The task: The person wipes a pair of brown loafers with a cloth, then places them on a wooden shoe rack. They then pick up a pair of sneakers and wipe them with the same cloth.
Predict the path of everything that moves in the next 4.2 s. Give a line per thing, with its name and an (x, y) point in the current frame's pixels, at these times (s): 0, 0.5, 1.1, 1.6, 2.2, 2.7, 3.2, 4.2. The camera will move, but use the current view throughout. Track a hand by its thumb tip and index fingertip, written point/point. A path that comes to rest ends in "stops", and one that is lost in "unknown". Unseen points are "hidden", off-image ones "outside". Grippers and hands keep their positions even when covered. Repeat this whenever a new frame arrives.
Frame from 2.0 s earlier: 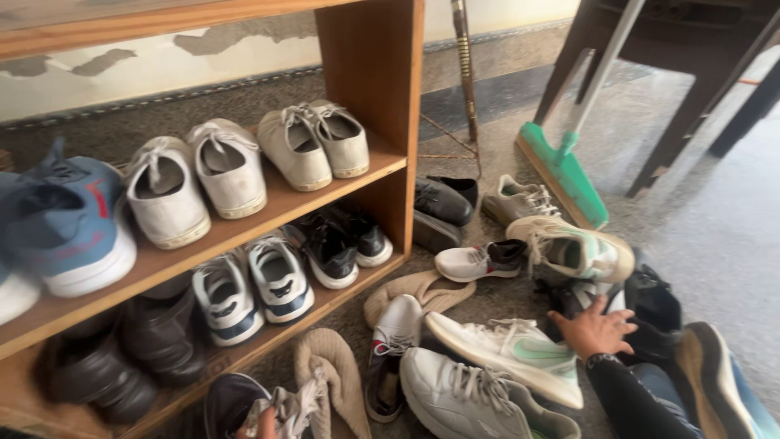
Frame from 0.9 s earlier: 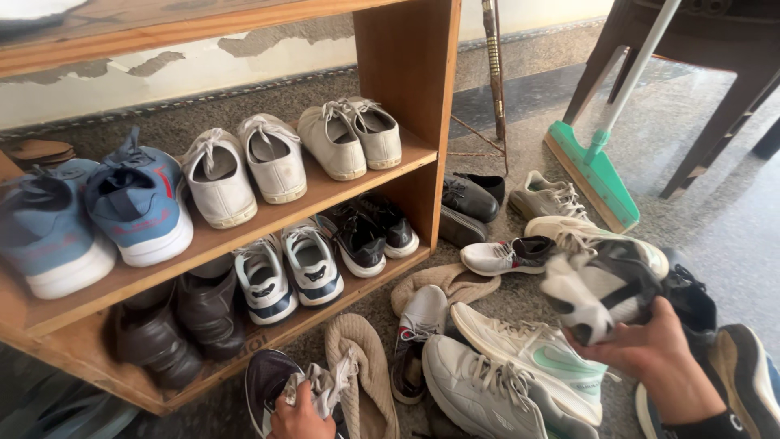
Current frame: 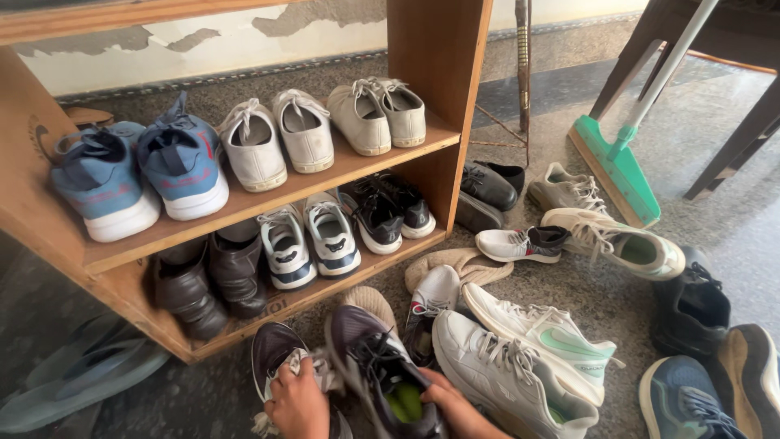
dark purple and white running sneaker: (380, 372) (461, 348) (361, 361) (359, 372) (359, 372) (359, 372) (370, 377) (358, 373)
crumpled off-white cloth: (307, 376) (296, 381) (289, 384) (284, 384) (304, 359) (304, 310) (341, 330) (344, 312)
dark gray lace-up shoe: hidden outside outside outside (427, 399) stops
left hand: (309, 386)/(305, 365) (293, 392)/(291, 377) (291, 393)/(289, 373) (288, 393)/(285, 375) (317, 368)/(300, 344) (295, 323)/(260, 309) (374, 383)/(352, 346) (362, 379)/(353, 370)
right hand: (429, 396)/(413, 371) (503, 347)/(500, 333) (388, 374)/(397, 346) outside/(442, 422) (385, 385)/(359, 327) (301, 309)/(292, 280) (345, 308)/(314, 300) (357, 325)/(340, 315)

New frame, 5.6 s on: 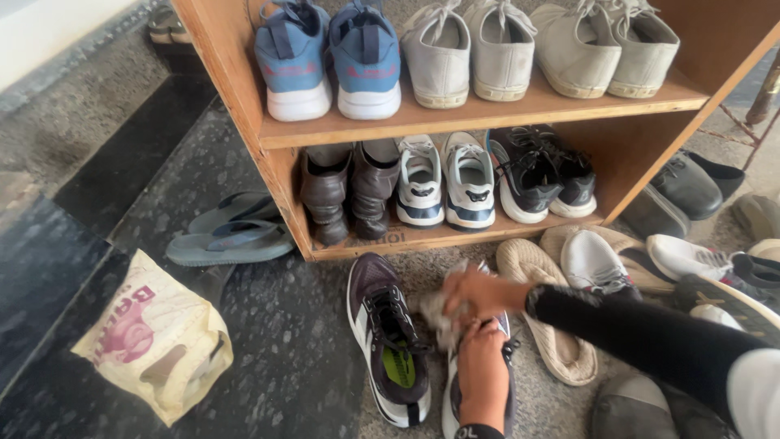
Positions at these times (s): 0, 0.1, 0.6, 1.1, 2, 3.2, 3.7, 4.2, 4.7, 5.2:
crumpled off-white cloth: (445, 311) (454, 279) (459, 277) (517, 356) (491, 315) (454, 275) (448, 280) (458, 280) (453, 288) (453, 284)
left hand: (494, 339)/(504, 335) (492, 338)/(501, 332) (480, 334)/(485, 315) (474, 337)/(462, 305) (473, 337)/(457, 310) (490, 347)/(464, 312) (488, 344)/(472, 313) stops
right hand: (452, 322)/(444, 315) (455, 292)/(452, 287) (473, 289)/(464, 278) (507, 336)/(505, 336) (496, 314)/(497, 306) (462, 283)/(447, 272) (453, 289)/(435, 281) (460, 293)/(444, 289) (471, 305)/(449, 294) (466, 294)/(455, 285)

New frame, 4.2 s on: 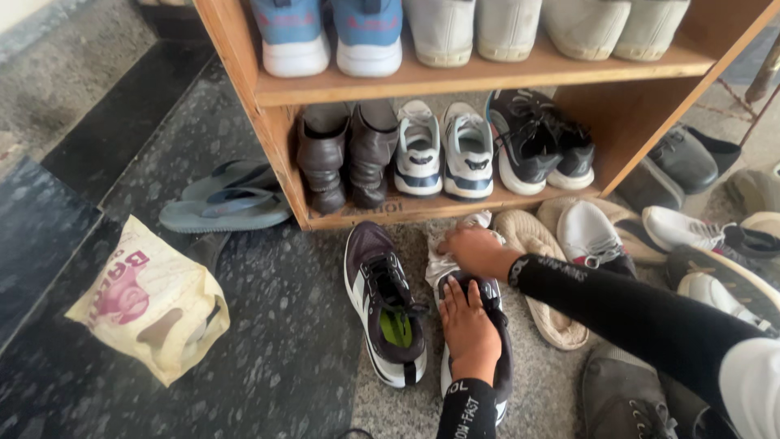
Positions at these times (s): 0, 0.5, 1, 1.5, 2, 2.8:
crumpled off-white cloth: (451, 250) (446, 258) (446, 254) (447, 254) (451, 254) (475, 265)
right hand: (453, 263)/(437, 259) (464, 275)/(442, 264) (459, 263)/(448, 255) (463, 276)/(445, 264) (471, 269)/(447, 258) (488, 272)/(483, 249)

